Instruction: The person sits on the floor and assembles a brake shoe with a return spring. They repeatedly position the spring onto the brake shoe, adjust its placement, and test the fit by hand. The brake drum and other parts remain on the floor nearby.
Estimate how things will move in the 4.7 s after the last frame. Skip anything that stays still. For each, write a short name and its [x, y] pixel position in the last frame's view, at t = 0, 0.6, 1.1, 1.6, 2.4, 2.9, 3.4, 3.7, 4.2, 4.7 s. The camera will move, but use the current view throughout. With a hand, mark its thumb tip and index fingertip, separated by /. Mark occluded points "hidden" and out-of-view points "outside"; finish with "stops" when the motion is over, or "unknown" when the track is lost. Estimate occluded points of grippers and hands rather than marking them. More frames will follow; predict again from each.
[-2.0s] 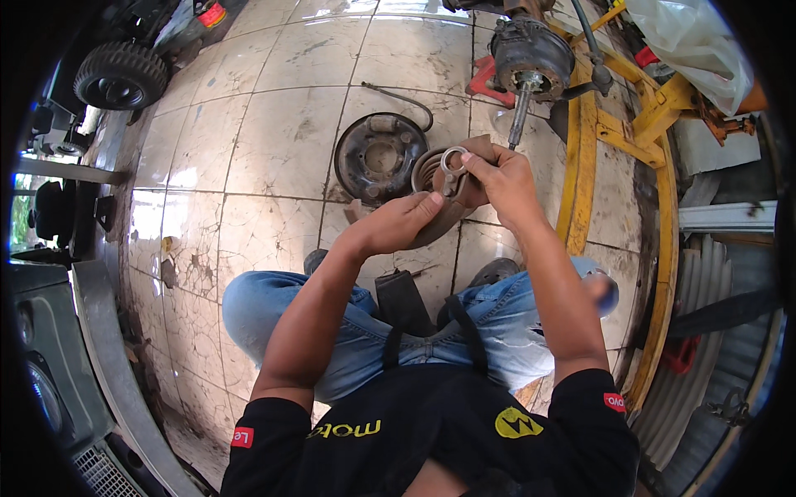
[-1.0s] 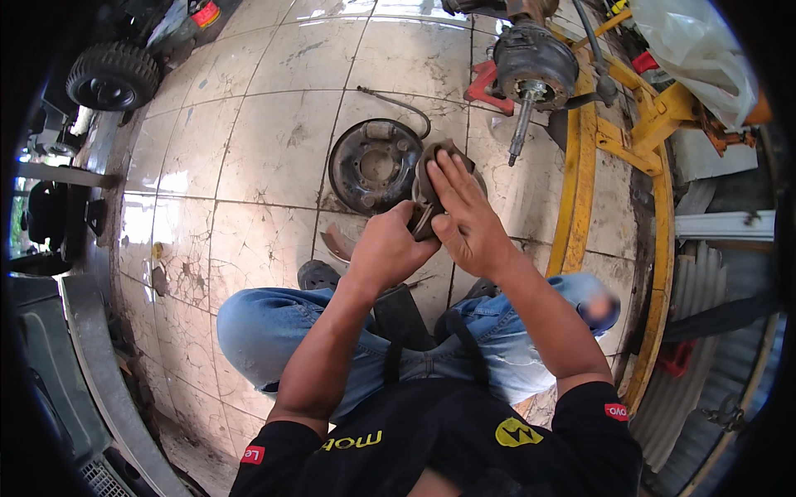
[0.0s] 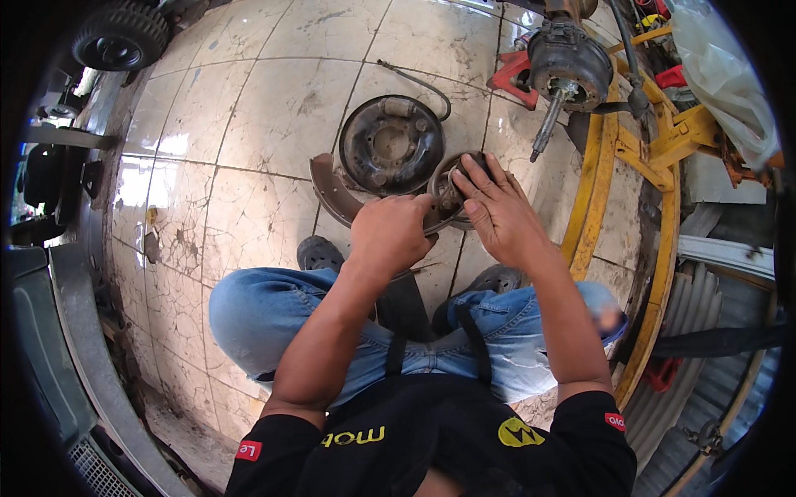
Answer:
curved brake shoe with metal ring link: [376, 221] [383, 223] [387, 223] [426, 221] [443, 204] [297, 167] [422, 200] [427, 200] [434, 206] [436, 209]
brown sandpaper sheet: [468, 176] [468, 170] [462, 172] [494, 145] [487, 129] [470, 146] [455, 130] [459, 124] [460, 130] [460, 137]
left hand: [430, 236]/[424, 217] [442, 242]/[435, 220] [445, 238]/[437, 209] [456, 233]/[447, 197] [457, 222]/[442, 191] [343, 148]/[292, 142] [436, 210]/[421, 172] [443, 214]/[430, 175] [447, 218]/[436, 181] [454, 221]/[439, 186]
right hand: [466, 200]/[457, 173] [467, 190]/[460, 164] [472, 185]/[468, 155] [541, 139]/[501, 144] [524, 137]/[482, 142] [515, 143]/[474, 151] [495, 151]/[462, 148] [496, 146]/[461, 141] [498, 146]/[470, 138] [498, 145]/[474, 141]

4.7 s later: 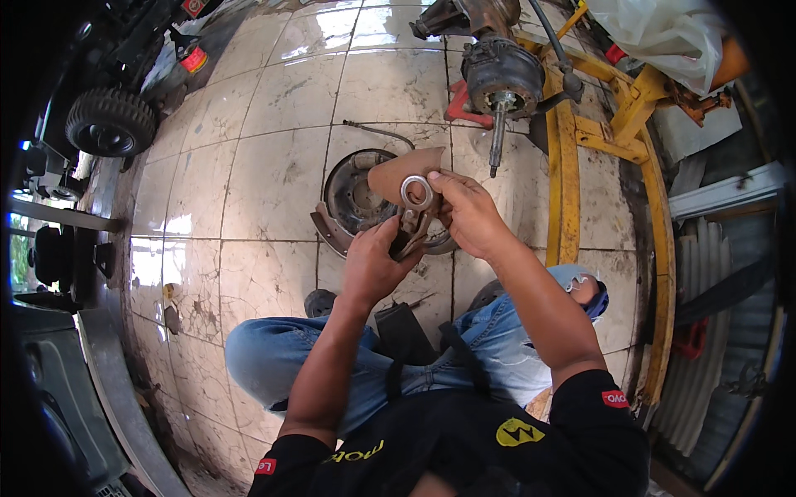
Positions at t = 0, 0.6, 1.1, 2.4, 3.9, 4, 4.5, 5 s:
curved brake shoe with metal ring link: [404, 240] [404, 240] [412, 242] [413, 235] [422, 236] [419, 235] stops
brown sandpaper sheet: [405, 174] [412, 172] [411, 178] [412, 178] [412, 175] [418, 169] [426, 171] [430, 174]
left hand: [422, 247]/[403, 220] [423, 251]/[403, 220] [425, 253]/[409, 225] [426, 249]/[410, 222] [436, 252]/[421, 218] [437, 250]/[419, 218] [438, 253]/[413, 220] [426, 248]/[406, 216]
right hand: [436, 171]/[421, 174] [440, 169]/[423, 175] [441, 171]/[426, 181] [443, 174]/[434, 186] [446, 164]/[433, 174] [448, 166]/[434, 175] [455, 167]/[444, 168] [460, 164]/[446, 167]

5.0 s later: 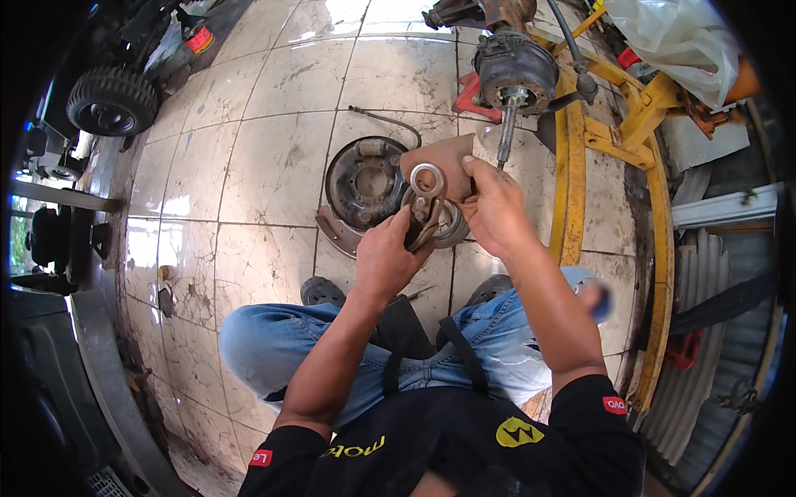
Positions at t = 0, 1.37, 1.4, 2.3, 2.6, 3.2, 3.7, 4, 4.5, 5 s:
curved brake shoe with metal ring link: [418, 230] [408, 237] [408, 237] [416, 239] [419, 241] [426, 247] [432, 253] [433, 255] [420, 243] [418, 246]
brown sandpaper sheet: [439, 165] [441, 162] [441, 161] [427, 182] [426, 179] [433, 181] [441, 178] [443, 174] [460, 172] [432, 195]
left hand: [430, 241]/[411, 207] [428, 261]/[431, 248] [428, 262]/[431, 248] [431, 259]/[416, 231] [434, 263]/[419, 236] [439, 265]/[424, 244] [441, 268]/[425, 242] [438, 270]/[425, 241] [434, 261]/[420, 230] [432, 270]/[420, 242]
right hand: [471, 158]/[456, 160] [443, 173]/[433, 158] [445, 170]/[434, 155] [440, 183]/[433, 169] [433, 187]/[433, 156] [436, 184]/[445, 151] [443, 179]/[448, 154] [444, 177]/[449, 153] [464, 156]/[452, 147] [439, 188]/[443, 167]

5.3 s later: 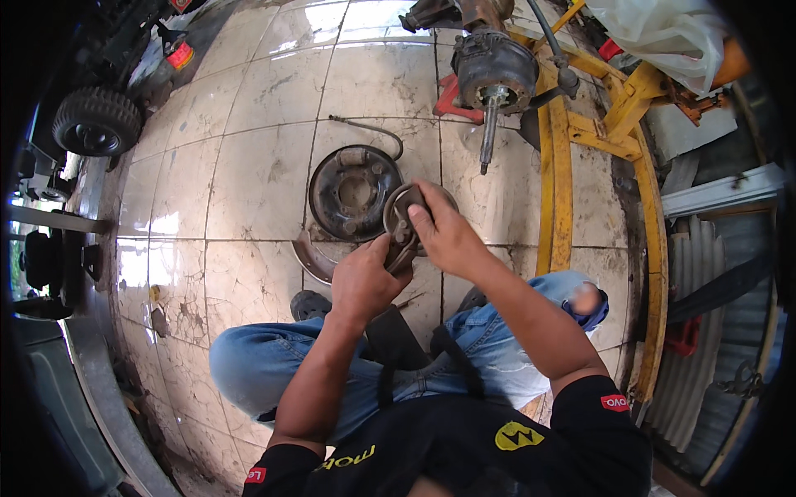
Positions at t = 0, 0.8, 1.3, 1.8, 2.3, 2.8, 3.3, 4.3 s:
brown sandpaper sheet: [409, 204] [426, 203] [433, 200] [428, 206] [435, 191] [432, 194] [421, 201] [450, 167]
right hand: [417, 202]/[422, 175] [421, 210]/[421, 183] [424, 208]/[424, 182] [424, 206]/[424, 181] [431, 195]/[434, 178] [428, 197]/[439, 171] [420, 203]/[430, 175] [440, 173]/[448, 158]

